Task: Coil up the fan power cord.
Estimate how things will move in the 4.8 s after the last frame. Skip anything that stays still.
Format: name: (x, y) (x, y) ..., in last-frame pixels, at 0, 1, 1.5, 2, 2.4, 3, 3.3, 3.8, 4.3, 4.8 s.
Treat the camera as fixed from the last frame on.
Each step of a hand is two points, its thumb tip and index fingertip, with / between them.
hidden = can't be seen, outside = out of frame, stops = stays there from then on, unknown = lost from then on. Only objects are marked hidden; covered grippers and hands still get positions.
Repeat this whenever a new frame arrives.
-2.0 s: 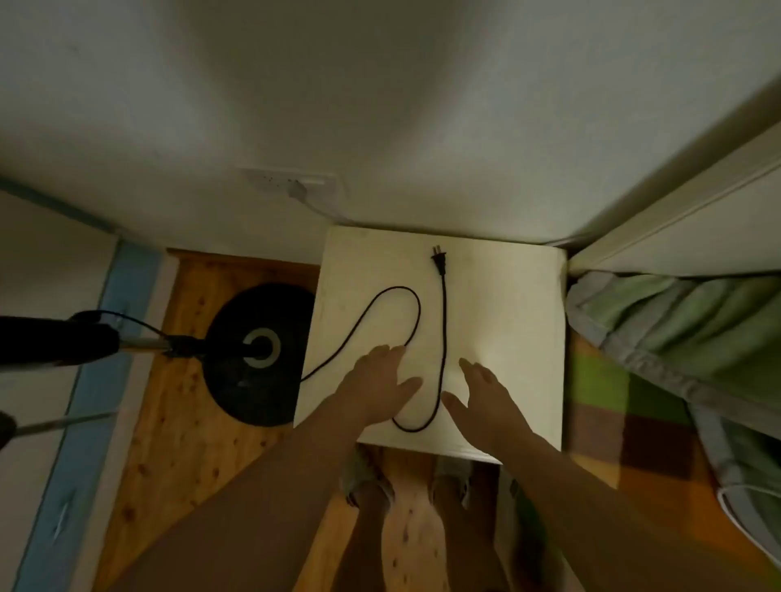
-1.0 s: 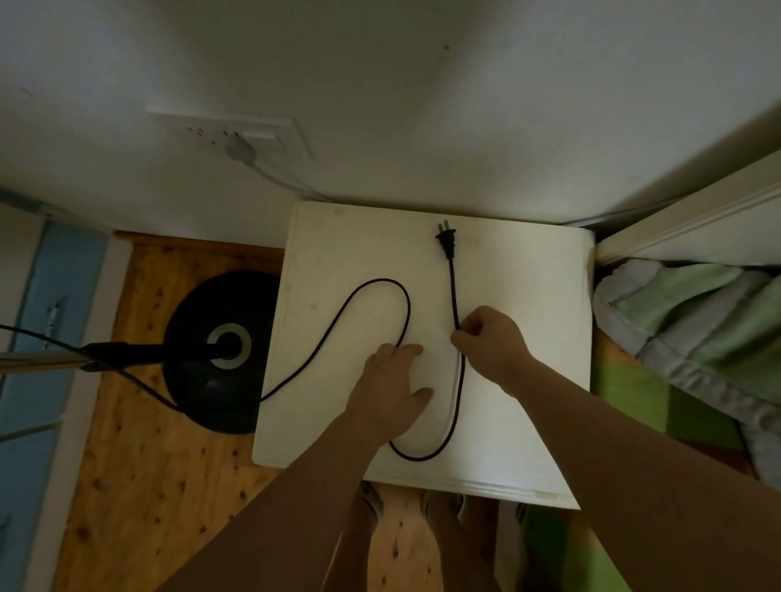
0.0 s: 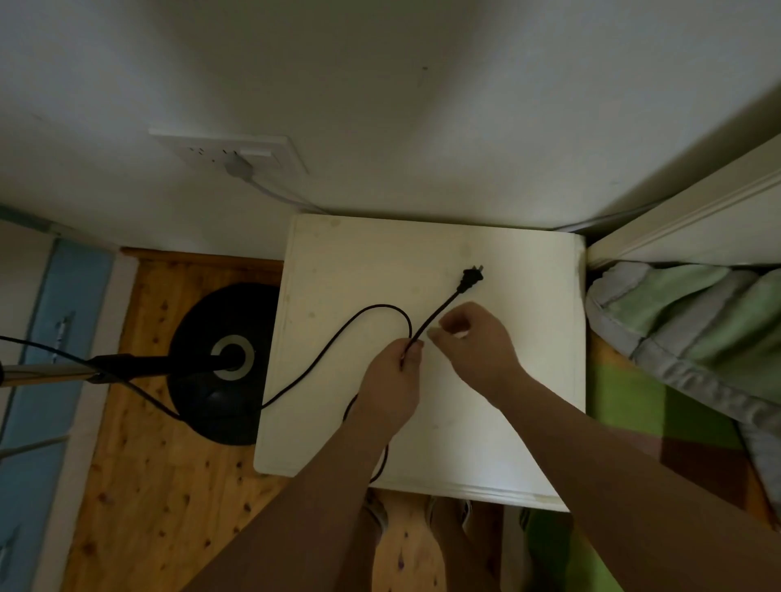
black power cord with plug: (412, 339) (412, 338) (407, 310) (396, 148) hidden hidden hidden hidden hidden hidden
left hand: (413, 342)/(425, 349) (419, 336)/(438, 338) (394, 319)/(414, 328) (393, 204)/(438, 184) unknown
right hand: (431, 330)/(441, 327) (439, 329)/(431, 323) (471, 293)/(464, 298) (388, 190)/(415, 193) unknown

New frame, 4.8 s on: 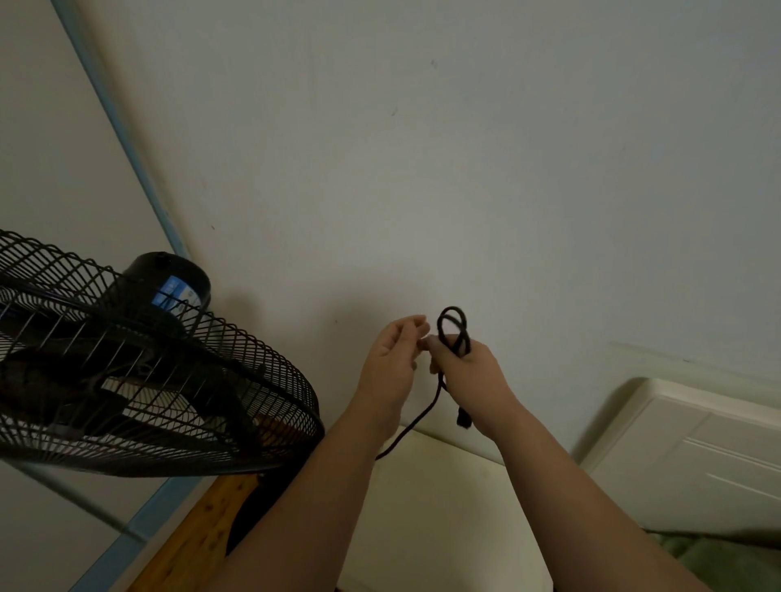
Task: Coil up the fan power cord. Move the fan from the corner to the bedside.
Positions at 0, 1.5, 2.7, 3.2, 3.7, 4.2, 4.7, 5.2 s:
black power cord with plug: (454, 342) (347, 353) (224, 333) (202, 350) (163, 375) (89, 446) outside outside
black pedestal fan: (165, 388) (165, 388) (208, 366) (205, 381) (174, 411) (103, 469) outside outside
left hand: (410, 326)/(429, 322) (365, 403)/(361, 389) (313, 359)/(269, 363) unknown
right hand: (433, 334)/(423, 355) (319, 361)/(318, 365) (211, 355)/(207, 344) (187, 370)/(178, 340) (145, 401)/(141, 378) (64, 479)/(67, 441) outside outside

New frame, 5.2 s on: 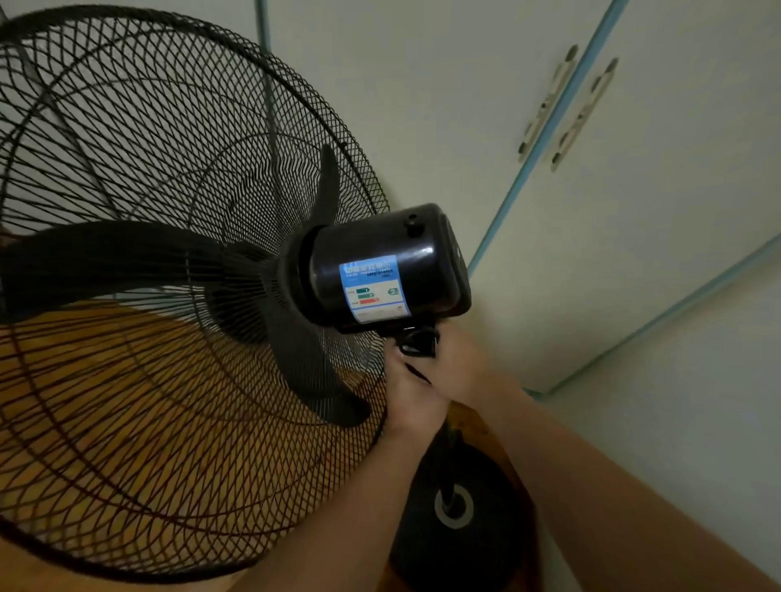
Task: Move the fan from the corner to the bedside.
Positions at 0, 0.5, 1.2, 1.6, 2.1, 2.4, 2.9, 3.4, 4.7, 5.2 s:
black power cord with plug: (422, 342) (376, 319) (325, 302) (315, 305) (308, 305) (300, 302) (289, 307) (310, 349) (281, 370) (254, 387)
black pedestal fan: (419, 360) (372, 343) (328, 320) (316, 322) (310, 318) (302, 318) (284, 324) (289, 336) (245, 364) (220, 385)
left hand: (408, 342)/(433, 327) (400, 352)/(359, 317) (359, 314)/(306, 298) (332, 316)/(286, 309) (331, 309)/(280, 303) (322, 308)/(269, 301) (308, 304)/(260, 307) (330, 342)/(299, 362) (309, 364)/(288, 367) (283, 378)/(264, 386)
right hand: (396, 349)/(413, 326) (345, 327)/(357, 305) (310, 323)/(312, 305) (299, 321)/(300, 300) (333, 297)/(323, 307) (320, 296)/(321, 316) (307, 308)/(298, 327) (307, 309)/(300, 338) (347, 402)/(353, 424) (339, 431)/(332, 421)

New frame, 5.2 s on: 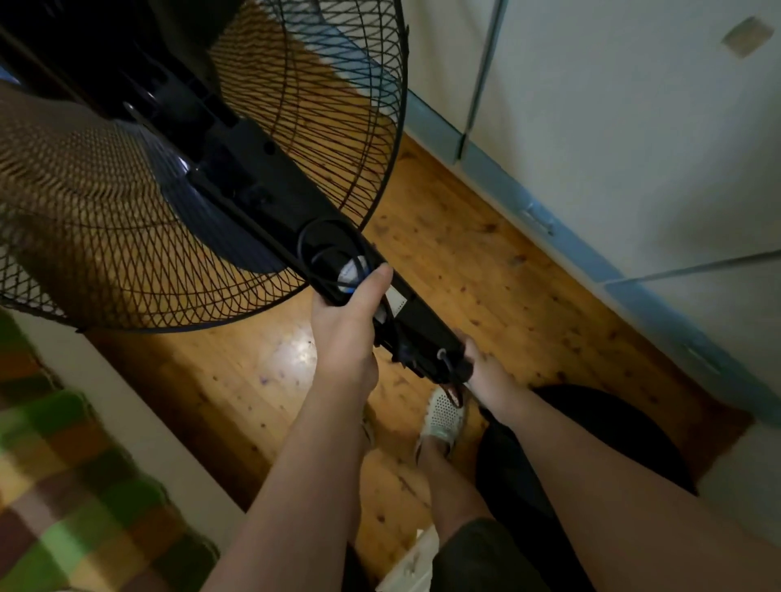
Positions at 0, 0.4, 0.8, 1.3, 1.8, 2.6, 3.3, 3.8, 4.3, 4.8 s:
black power cord with plug: (342, 262) (255, 249) (6, 219) outside outside outside outside outside outside outside
black pedestal fan: (305, 226) (236, 220) outside outside outside outside outside outside outside outside
left hand: (391, 273)/(365, 261) (304, 254)/(291, 256) outside/(110, 243) outside outside outside outside outside outside outside
right hand: (456, 357)/(454, 330) (439, 350)/(434, 334) (273, 309)/(306, 424) (14, 346)/(136, 453) outside/(10, 403) outside outside outside outside outside

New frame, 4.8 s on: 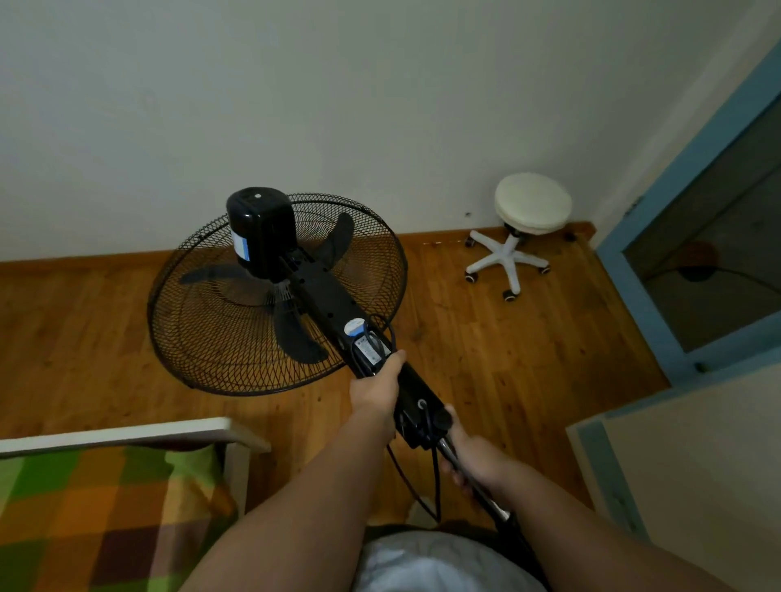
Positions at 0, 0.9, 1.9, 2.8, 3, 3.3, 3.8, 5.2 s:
black power cord with plug: (378, 344) (225, 228) (157, 182) outside outside outside outside outside
black pedestal fan: (344, 317) (188, 208) (116, 176) outside outside outside outside outside
left hand: (409, 353)/(388, 369) (248, 226)/(245, 249) (180, 166)/(182, 198) outside/(5, 227) outside outside outside outside
right hand: (446, 402)/(442, 470) (284, 256)/(285, 301) (220, 168)/(253, 203) (36, 186)/(84, 215) outside/(48, 214) outside/(6, 213) outside outside

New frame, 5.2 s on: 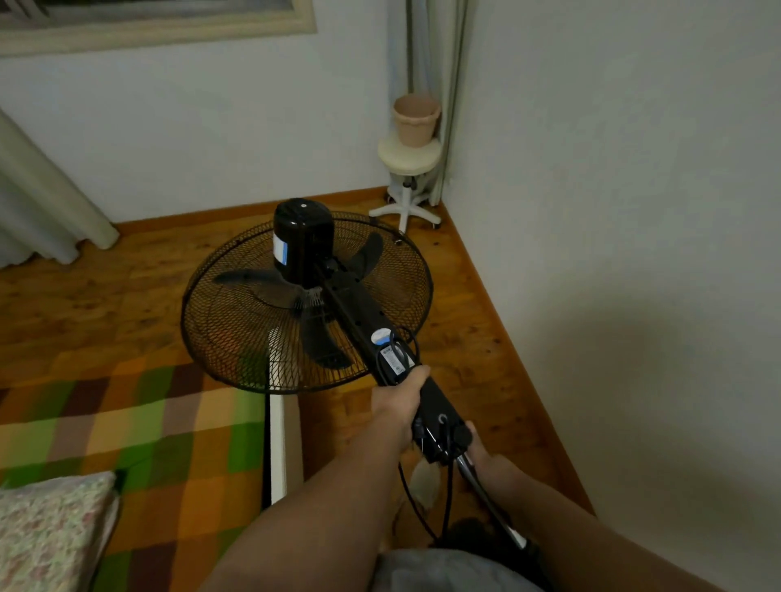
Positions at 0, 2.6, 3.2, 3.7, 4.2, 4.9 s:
black power cord with plug: (403, 354) hidden hidden hidden hidden (45, 116)
black pedestal fan: (371, 327) hidden hidden hidden hidden (12, 122)

